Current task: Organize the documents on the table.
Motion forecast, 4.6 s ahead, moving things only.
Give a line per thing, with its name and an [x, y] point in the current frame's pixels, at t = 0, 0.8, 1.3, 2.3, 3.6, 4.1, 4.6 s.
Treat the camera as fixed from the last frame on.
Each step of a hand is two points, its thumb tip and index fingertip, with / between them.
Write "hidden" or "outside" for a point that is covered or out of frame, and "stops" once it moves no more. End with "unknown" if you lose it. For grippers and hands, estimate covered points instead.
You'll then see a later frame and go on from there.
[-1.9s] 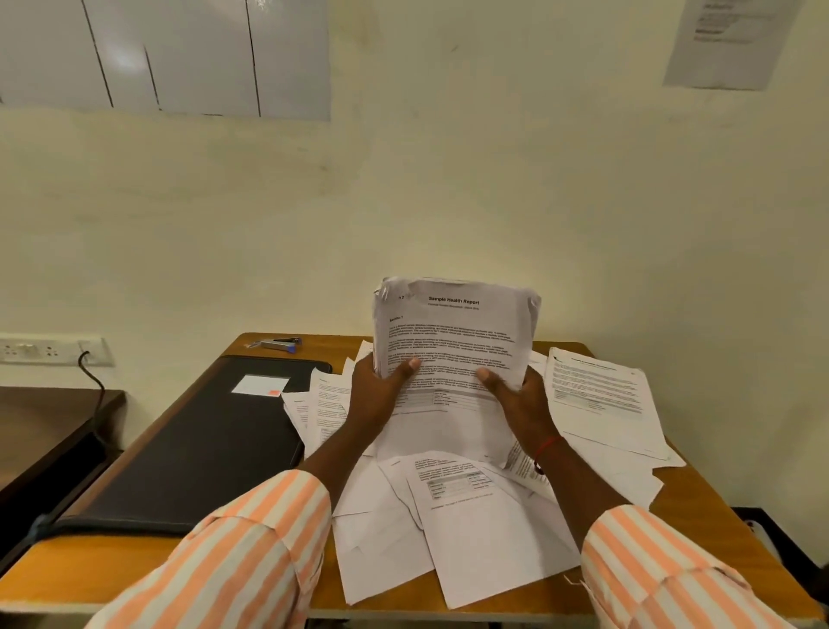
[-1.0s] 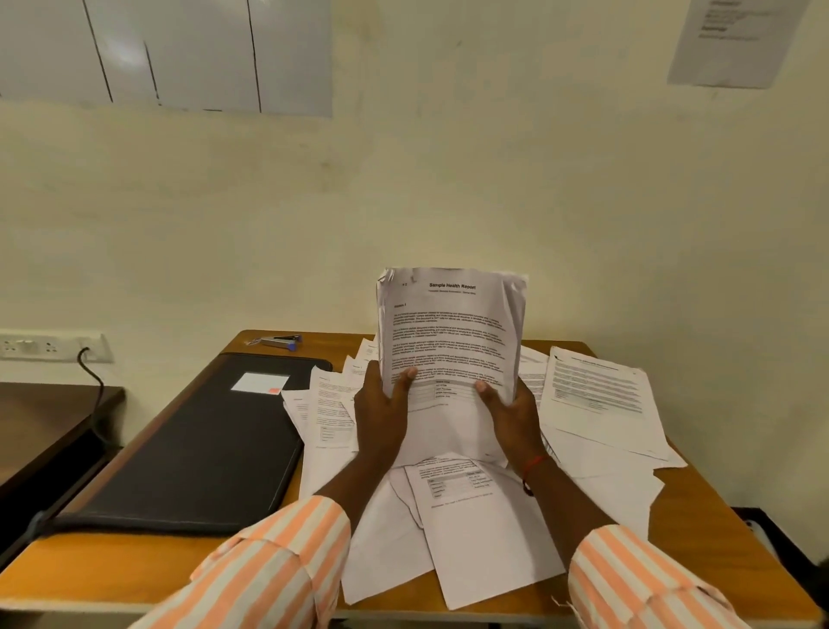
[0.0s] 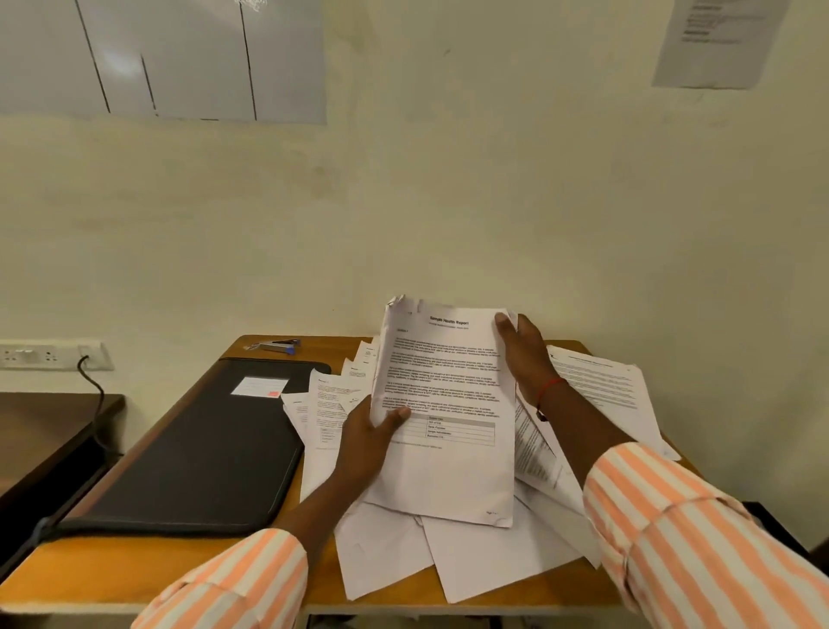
stack of health report papers: [444, 412] [435, 428] [434, 431] [420, 381] [401, 383] [428, 399] [432, 395]
left hand: [403, 405]/[393, 386] [390, 326]/[395, 340] [383, 318]/[386, 328] [366, 302]/[373, 316] [349, 315]/[346, 324] [377, 334]/[383, 348] [377, 398]/[383, 400]
right hand: [503, 312]/[494, 321] [487, 339]/[488, 343] [487, 338]/[488, 342] [465, 379]/[459, 369] [466, 443]/[454, 438] [467, 385]/[460, 369] [471, 389]/[466, 374]

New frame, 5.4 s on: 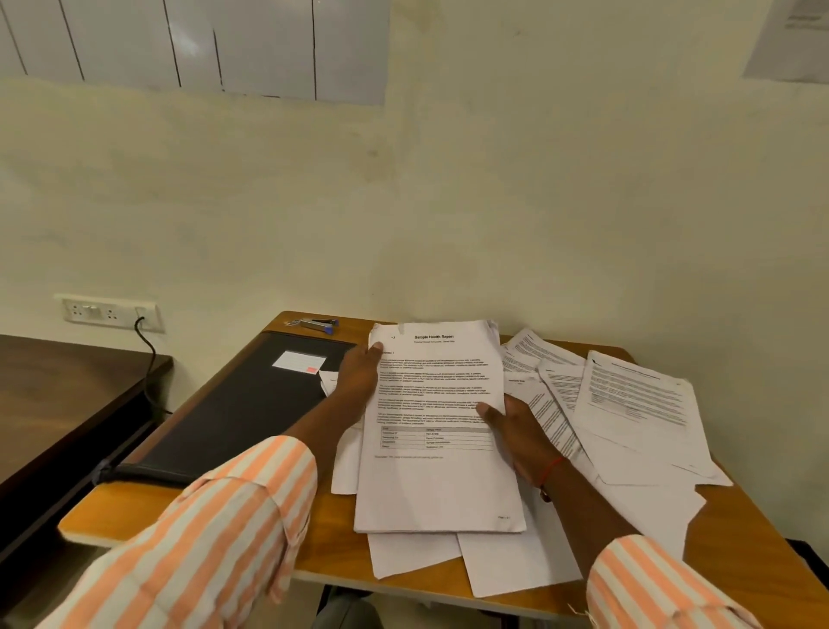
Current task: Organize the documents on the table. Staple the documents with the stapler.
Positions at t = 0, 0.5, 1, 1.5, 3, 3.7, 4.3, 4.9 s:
stack of health report papers: [438, 421] [382, 435] [331, 439] [330, 435] [370, 454] [373, 460] [376, 470] [379, 473]
blue and silver stapler: [317, 324] [317, 324] [317, 324] [318, 324] [389, 351] [389, 346] [376, 356] [369, 358]
left hand: [379, 343]/[380, 354] [335, 352]/[342, 364] [292, 361]/[296, 374] [290, 365]/[293, 383] [341, 353]/[346, 366] [354, 353]/[353, 371] [359, 358]/[360, 373] [360, 358]/[358, 377]
right hand: [477, 404]/[469, 390] [425, 358]/[430, 356] [350, 345]/[351, 350] [326, 328]/[336, 321] [379, 373]/[380, 344] [383, 367]/[385, 342] [378, 374]/[375, 347] [369, 377]/[369, 355]

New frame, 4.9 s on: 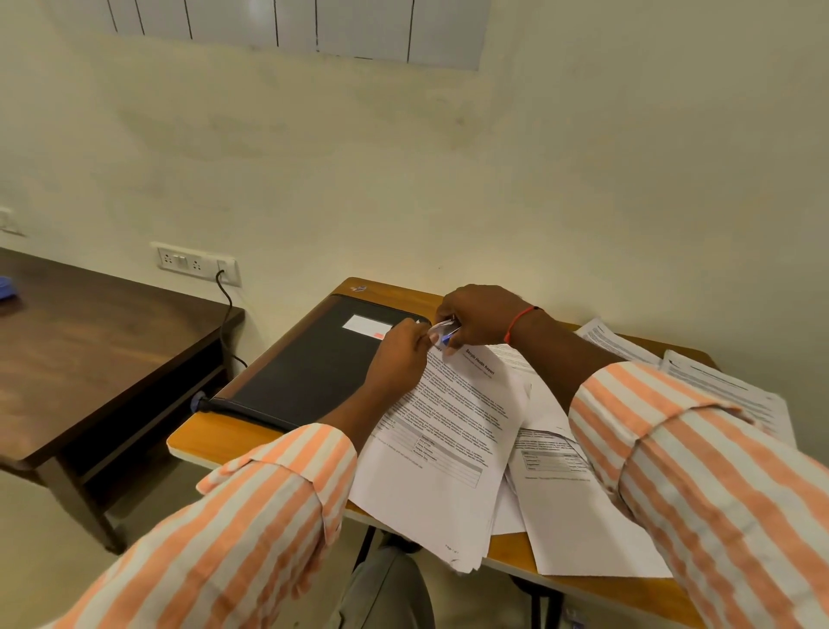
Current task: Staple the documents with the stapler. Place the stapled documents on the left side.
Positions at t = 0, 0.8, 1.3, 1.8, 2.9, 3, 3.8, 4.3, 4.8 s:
stack of health report papers: [443, 441] [442, 443] [450, 433] [446, 435] [491, 329] [491, 328] [342, 372] [338, 364] [320, 362]
blue and silver stapler: [446, 329] [442, 331] [471, 330] [544, 375] hidden hidden [563, 414] stops
left hand: [434, 329]/[430, 347] [432, 331]/[430, 348] [421, 330]/[423, 330] [403, 345]/[393, 331] [440, 322]/[434, 311] [442, 327]/[434, 315] [296, 338]/[296, 335] [289, 336]/[285, 332] [385, 343]/[377, 335]
right hand: [442, 348]/[442, 326] [440, 346]/[438, 328] [462, 346]/[466, 324] [534, 384]/[547, 371] [511, 350]/[518, 334] [509, 355]/[518, 336] [381, 376]/[391, 374] [383, 367]/[387, 367] [496, 370]/[499, 365]

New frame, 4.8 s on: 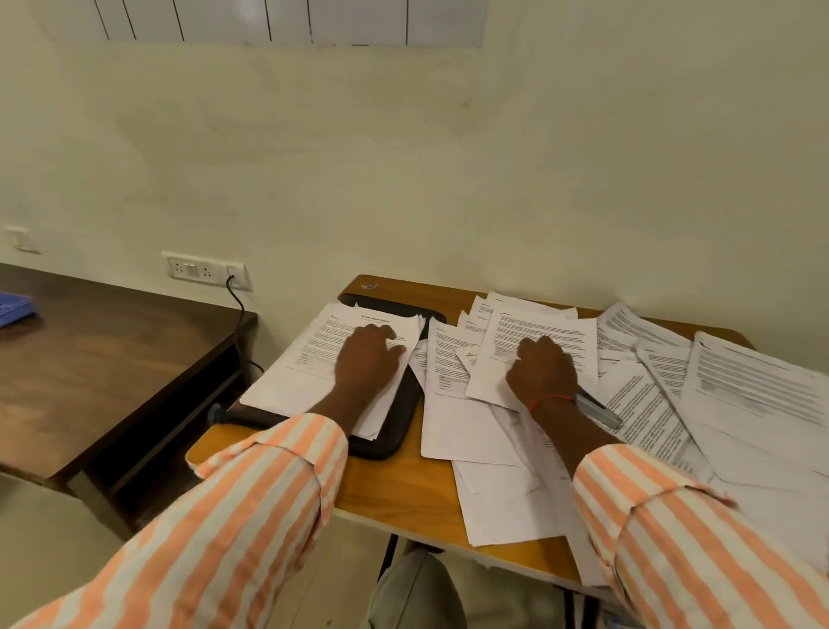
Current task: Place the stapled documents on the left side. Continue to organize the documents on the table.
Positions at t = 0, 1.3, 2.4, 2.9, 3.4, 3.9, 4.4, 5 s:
blue and silver stapler: [596, 409] [446, 316] [411, 291] stops
printed sheet with text and table: [538, 361] [538, 361] [538, 361] [538, 361] [606, 392] [601, 394] [602, 399] [572, 397]
left hand: [401, 342]/[393, 334] [402, 332]/[395, 334] [402, 328]/[398, 318] [447, 336]/[434, 334] [488, 375]/[473, 356] [508, 365]/[496, 379] [459, 371]/[439, 349] [586, 395]/[570, 372]
right hand: [520, 364]/[523, 358] [457, 326]/[454, 318] [434, 294]/[429, 290] [464, 366]/[475, 351] [523, 393]/[528, 372] [538, 378]/[548, 366] [529, 383]/[543, 377] [603, 380]/[623, 380]

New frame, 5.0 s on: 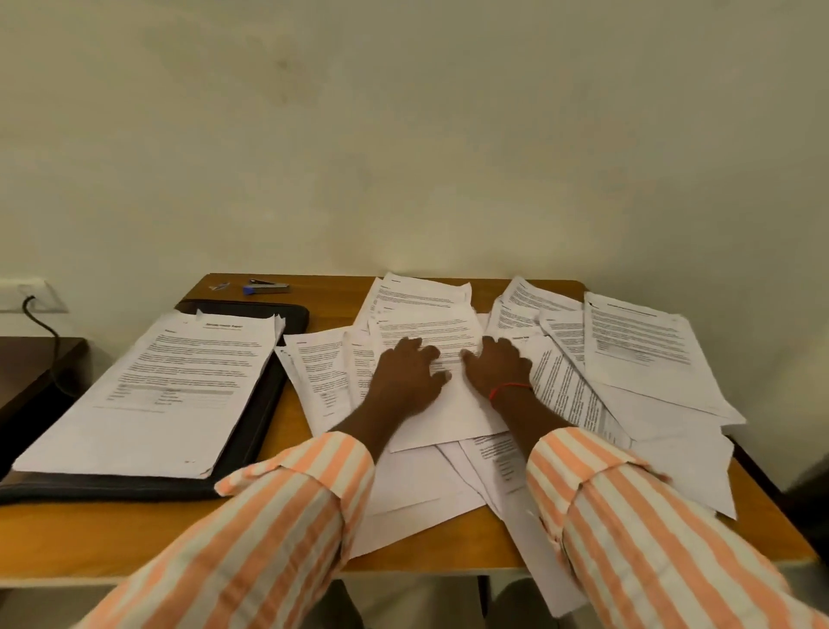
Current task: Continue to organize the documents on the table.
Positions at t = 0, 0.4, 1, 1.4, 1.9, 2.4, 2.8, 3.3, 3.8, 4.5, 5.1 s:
titled internship document sheet: [648, 351] [648, 351] [552, 352] [505, 360] [500, 364] [545, 324] [476, 349] [398, 409] [395, 407] [393, 402] [391, 400]
printed sheet with text and table: [437, 374] [407, 378] [411, 376] [394, 380] [391, 383] [376, 386] stops
printed sheet with dense text: [567, 396] [542, 392] [530, 421] [530, 421] [530, 421] [530, 421] [514, 419] [498, 417] [497, 409] [500, 433] [510, 431]
left hand: [448, 369]/[434, 348] [431, 368]/[421, 347] [443, 354]/[447, 347] [460, 348]/[431, 329] [463, 348]/[436, 331] [455, 339]/[438, 335] [412, 310]/[425, 326] [348, 349]/[347, 339] [344, 352]/[347, 344] [339, 352]/[340, 344] [338, 353]/[335, 341]
right hand: [465, 350]/[485, 346] [536, 349]/[568, 343] [502, 357]/[526, 354] [460, 369]/[484, 361] [520, 357]/[557, 350] [603, 325]/[607, 317] [520, 326]/[516, 328] [480, 359]/[482, 352] [495, 367]/[493, 354] [499, 366]/[500, 357] [468, 362]/[479, 363]

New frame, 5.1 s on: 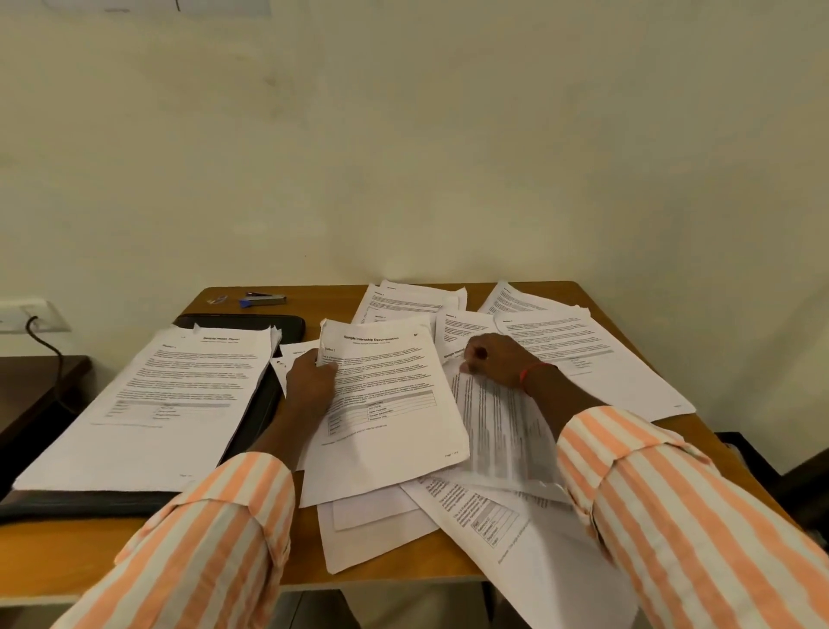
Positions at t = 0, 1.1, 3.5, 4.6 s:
titled internship document sheet: [383, 407] [375, 410] [433, 380] [332, 338]
printed sheet with dense text: [505, 434] [527, 482] hidden hidden
printed section page: [462, 331] [501, 355] [472, 490] hidden
printed section page: [521, 300] hidden [539, 291] [405, 413]
left hand: [332, 361]/[329, 349] [331, 360]/[330, 350] [396, 330]/[396, 324] [354, 366]/[350, 354]
right hand: [462, 366]/[473, 367] [565, 306]/[567, 312] [494, 278]/[501, 269] [433, 327]/[465, 315]

